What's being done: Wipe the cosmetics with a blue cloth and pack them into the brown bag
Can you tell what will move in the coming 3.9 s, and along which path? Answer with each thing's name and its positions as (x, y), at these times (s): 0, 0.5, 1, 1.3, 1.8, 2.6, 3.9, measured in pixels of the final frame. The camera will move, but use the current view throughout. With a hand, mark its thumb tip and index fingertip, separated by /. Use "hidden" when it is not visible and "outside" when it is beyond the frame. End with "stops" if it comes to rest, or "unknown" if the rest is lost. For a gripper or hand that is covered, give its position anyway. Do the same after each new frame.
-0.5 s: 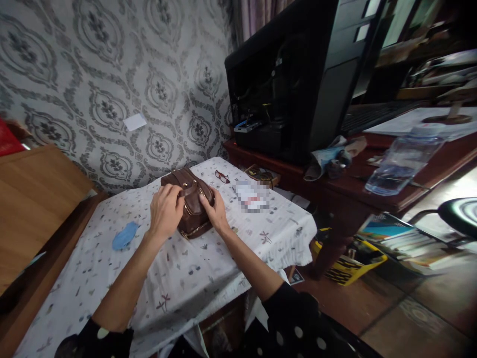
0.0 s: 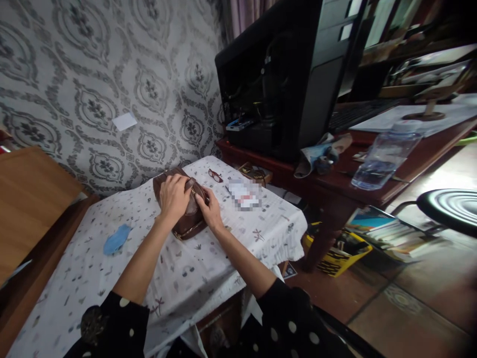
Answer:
left hand: (190, 184)/(190, 182) (194, 189)/(194, 184) (191, 190)/(192, 184) (187, 187)/(189, 183) (187, 187)/(189, 184) (186, 181)/(187, 183) (170, 196)/(169, 201)
right hand: (197, 195)/(198, 188) (198, 195)/(199, 188) (197, 195)/(201, 187) (198, 198)/(205, 182) (199, 200)/(204, 181) (199, 203)/(203, 188) (185, 213)/(204, 190)

